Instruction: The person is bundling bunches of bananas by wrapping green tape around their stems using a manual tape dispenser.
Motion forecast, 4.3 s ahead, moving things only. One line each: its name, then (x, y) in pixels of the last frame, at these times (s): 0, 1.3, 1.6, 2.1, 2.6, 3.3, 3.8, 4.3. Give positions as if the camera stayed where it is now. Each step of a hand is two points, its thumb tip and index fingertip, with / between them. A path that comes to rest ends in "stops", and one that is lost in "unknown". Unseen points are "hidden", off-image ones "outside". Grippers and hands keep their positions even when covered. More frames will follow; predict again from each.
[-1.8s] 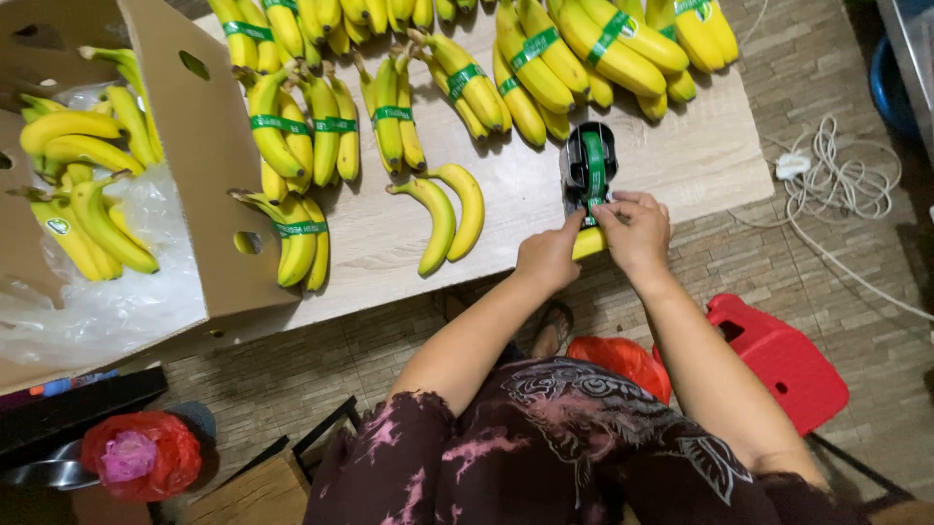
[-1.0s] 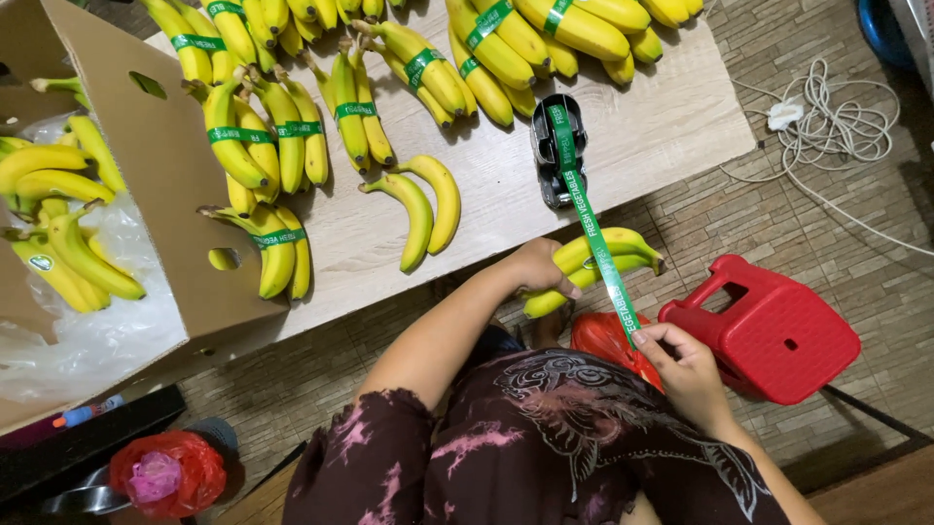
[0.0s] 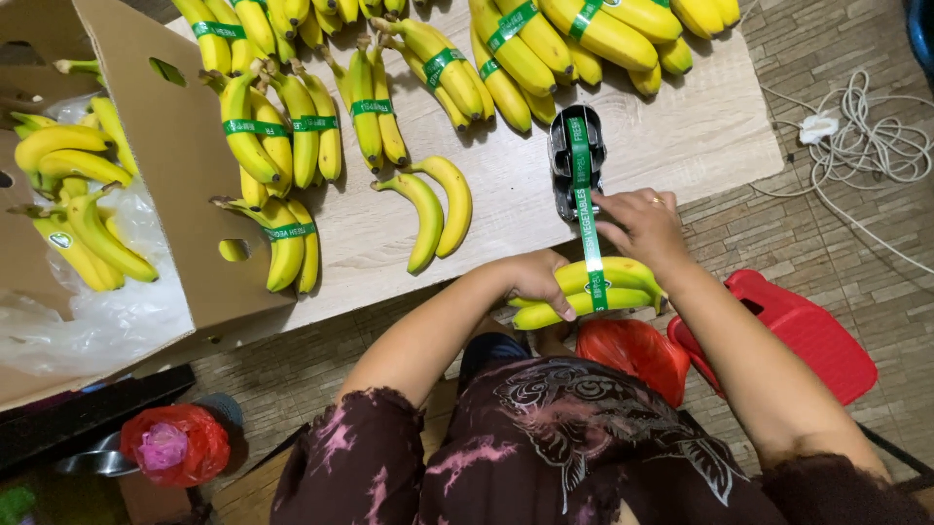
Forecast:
small banana bunch: (591, 289) (598, 309) (575, 306) (485, 292) (347, 199) (341, 258) stops
small banana bunch: hidden hidden hidden hidden (135, 98) (135, 98) (153, 105) outside
green printed tape: (585, 211) (589, 276) (578, 158) stops
left hand: (573, 321)/(571, 291) (555, 312)/(566, 290) (543, 292)/(550, 288) (467, 270)/(470, 285) (289, 235)/(270, 195) (110, 142)/(103, 132) (124, 67)/(115, 36) outside
right hand: (593, 225)/(589, 197) (575, 233)/(580, 233) (556, 265)/(560, 264) (495, 287)/(495, 261) (351, 257)/(348, 212) (306, 285)/(340, 277) (365, 278)/(376, 268) (136, 222)/(122, 125)

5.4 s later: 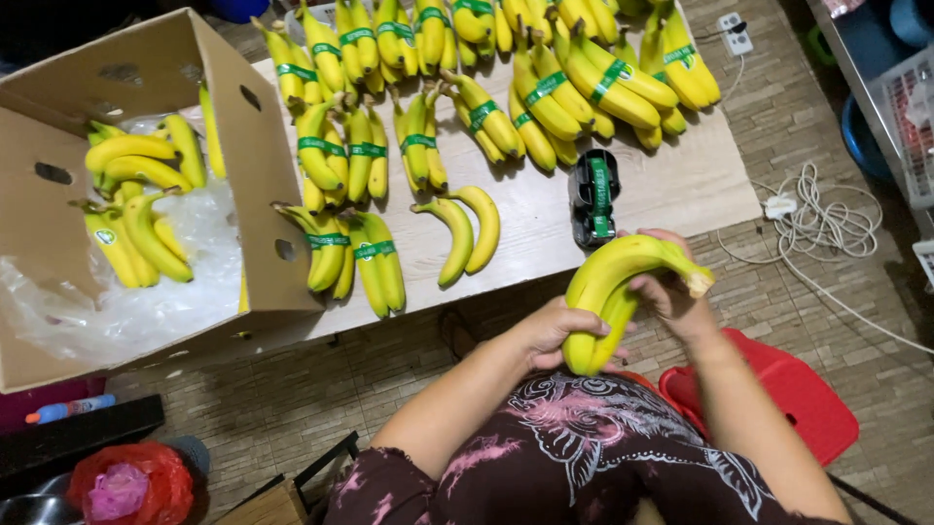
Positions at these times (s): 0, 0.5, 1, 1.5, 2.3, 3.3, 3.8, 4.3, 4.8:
small banana bunch: (620, 292) (599, 268) (619, 260) (625, 299) (623, 312) (619, 361) (618, 337) (600, 338) (544, 303)
green printed tape: (600, 190) (598, 196) (614, 239) (634, 277) (606, 243) (606, 256) (608, 280) (598, 188) (598, 188)
left hand: (611, 335)/(620, 310) (591, 299)/(594, 231) (593, 285)/(592, 235) (604, 320)/(601, 316) (614, 326)/(618, 322) (602, 379)/(590, 361) (589, 348)/(593, 323) (564, 334)/(582, 299) (485, 310)/(495, 271)
right hand: (627, 283)/(643, 231) (604, 226)/(607, 226) (633, 296)/(634, 295) (671, 372)/(664, 378) (630, 310)/(637, 302) (614, 246)/(621, 243) (590, 253)/(596, 251) (581, 304)/(579, 300) (518, 265)/(515, 268)

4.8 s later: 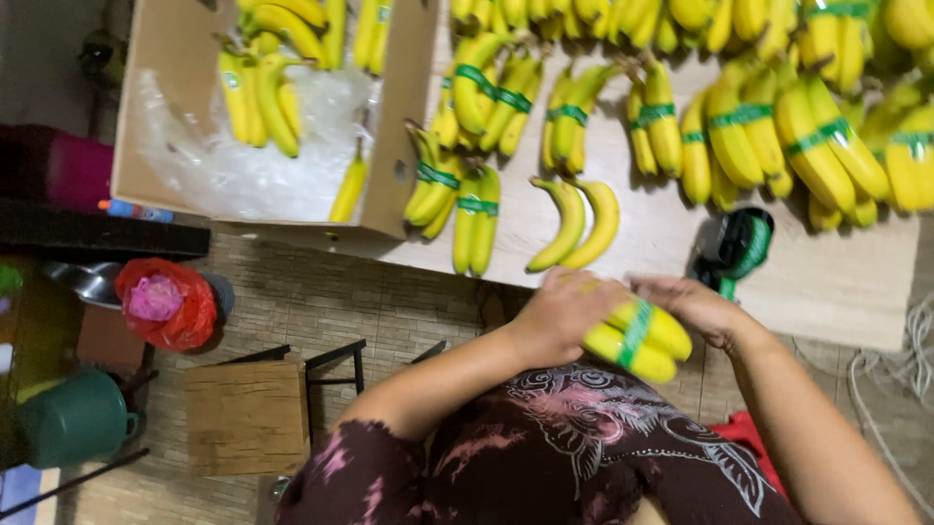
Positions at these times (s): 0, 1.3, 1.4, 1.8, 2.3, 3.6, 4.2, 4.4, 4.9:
small banana bunch: (636, 335) (530, 220) stops
banana bunch with sticker: (372, 32) outside outside outside (677, 297) (737, 332) (731, 378) (738, 380) (706, 371)
green printed tape: (747, 248) (747, 248) (747, 248) (747, 248) (747, 248) (745, 355) (723, 332) (717, 310) (719, 296)
left hand: (588, 325)/(627, 298) (396, 21)/(358, 16) (385, 6)/(349, 4) (428, 53)/outside (665, 342)/(663, 280) (673, 331)/(711, 284) (711, 409)/(703, 377) (721, 414)/(714, 382) (685, 398)/(681, 368)
right hand: (634, 292)/(626, 291) (544, 232)/(560, 210) (546, 226)/(564, 201) (506, 133)/(567, 43) (686, 266)/(724, 243) (735, 468)/(723, 468) (715, 432)/(709, 432) (714, 391)/(715, 387) (724, 315)/(732, 290)

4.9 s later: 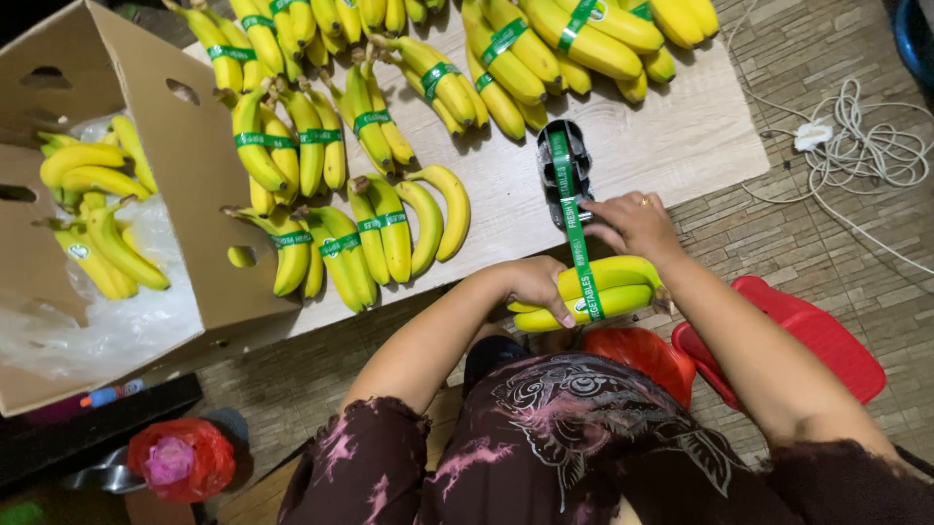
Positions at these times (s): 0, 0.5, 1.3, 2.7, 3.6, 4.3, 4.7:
banana bunch with sticker: (591, 292) (608, 334) (599, 304) (347, 242) (351, 252) stops
yellow banana bunch with sticker: (91, 171) (91, 171) (91, 171) (91, 171) (28, 158) (209, 236) (225, 273)
green printed tape: (571, 216) (581, 232) (581, 270) hidden hidden (552, 156) (552, 156)
left hand: (577, 329)/(575, 298) (583, 368)/(576, 332) (559, 311)/(560, 294) (108, 229)/(109, 220) (34, 139)/outside (67, 176)/(71, 132) (135, 237)/(199, 209)
right hand: (586, 229)/(581, 203) (588, 222)/(584, 206) (573, 239)/(579, 239) (322, 248)/(351, 217) (404, 217)/(404, 189) (165, 150)/(162, 121) (178, 227)/(151, 202)

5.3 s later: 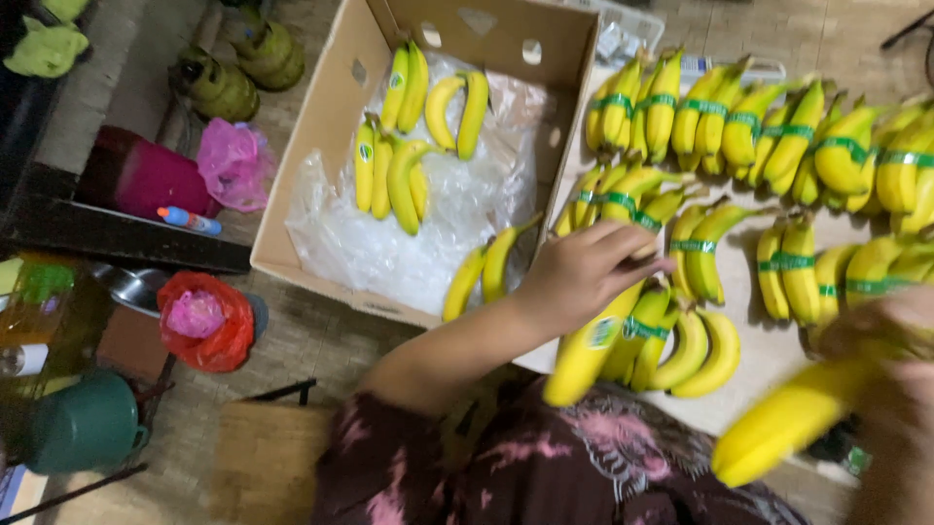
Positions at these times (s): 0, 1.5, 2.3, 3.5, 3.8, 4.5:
yellow banana bunch with sticker: (598, 335) (798, 488) (784, 454) outside (764, 515) outside
green printed tape: (906, 422) (906, 422) (900, 441) outside (902, 510) outside
left hand: (666, 266)/(657, 247) outside (809, 510)/(847, 462) outside outside outside
right hand: (836, 323)/(853, 294) (928, 502)/outside (842, 454)/(854, 453) outside outside/(848, 517) (852, 476)/(865, 465)

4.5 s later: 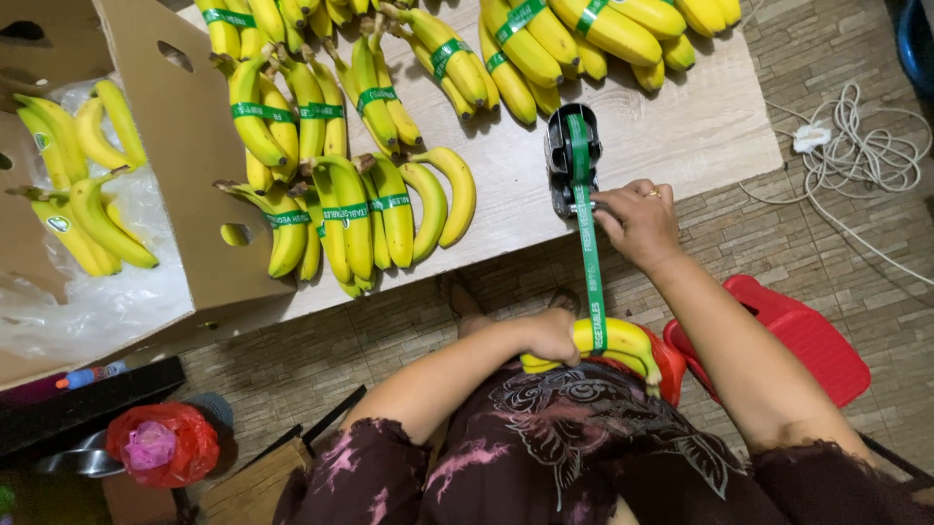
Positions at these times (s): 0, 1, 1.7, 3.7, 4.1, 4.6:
yellow banana bunch with sticker: (601, 344) (605, 310) (555, 279) (435, 206) stops
greenish banana pair with sticker: (51, 139) (51, 139) (51, 139) outside (293, 151) (573, 281)
green printed tape: (587, 226) (590, 272) (586, 154) stops
left hand: (575, 368)/(573, 347) (562, 333)/(577, 282) (498, 315)/(504, 323) outside (230, 231)/(196, 125) (554, 304)/(581, 298)
right hand: (593, 214)/(593, 199) (575, 236)/(578, 237) (553, 310)/(540, 294) (538, 164)/(537, 117) (328, 174)/(373, 67) (594, 279)/(603, 231)

